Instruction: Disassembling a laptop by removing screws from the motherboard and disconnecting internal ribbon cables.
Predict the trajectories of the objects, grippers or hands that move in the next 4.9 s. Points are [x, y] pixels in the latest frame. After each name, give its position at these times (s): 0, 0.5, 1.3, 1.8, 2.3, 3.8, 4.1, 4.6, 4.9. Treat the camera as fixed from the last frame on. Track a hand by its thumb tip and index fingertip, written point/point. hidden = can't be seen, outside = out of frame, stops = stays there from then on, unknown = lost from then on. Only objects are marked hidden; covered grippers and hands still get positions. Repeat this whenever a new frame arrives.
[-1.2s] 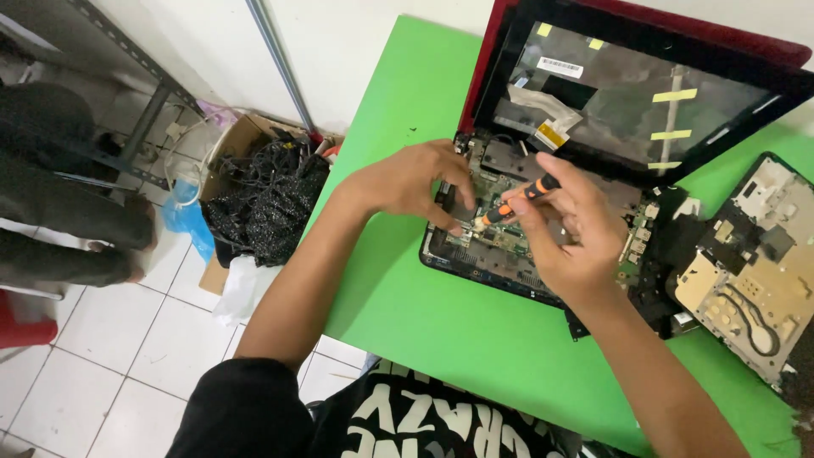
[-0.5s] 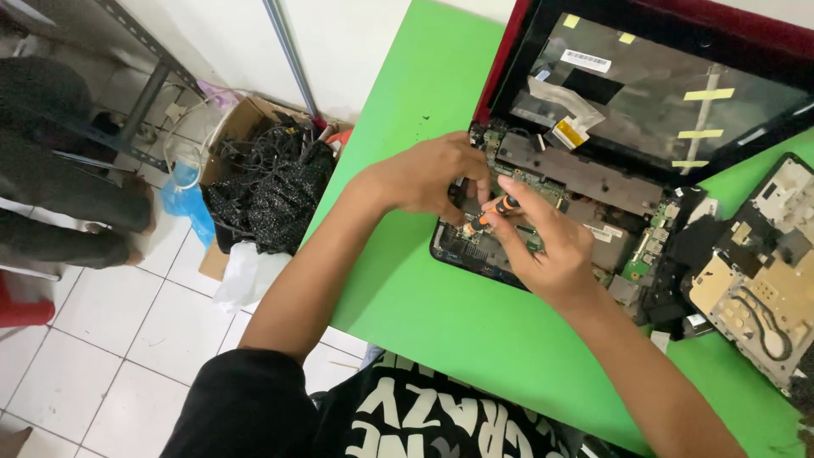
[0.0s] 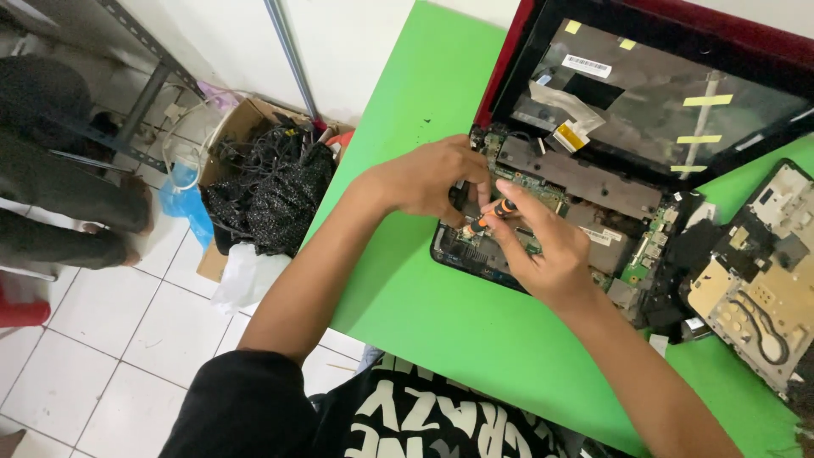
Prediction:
right hand: [494, 215]/[505, 180] [495, 214]/[492, 183] [480, 219]/[475, 185] [483, 223]/[479, 199] [485, 214]/[475, 192] [483, 229]/[489, 218] [478, 227]/[490, 216] [483, 218]/[495, 215] [488, 217]/[496, 212]

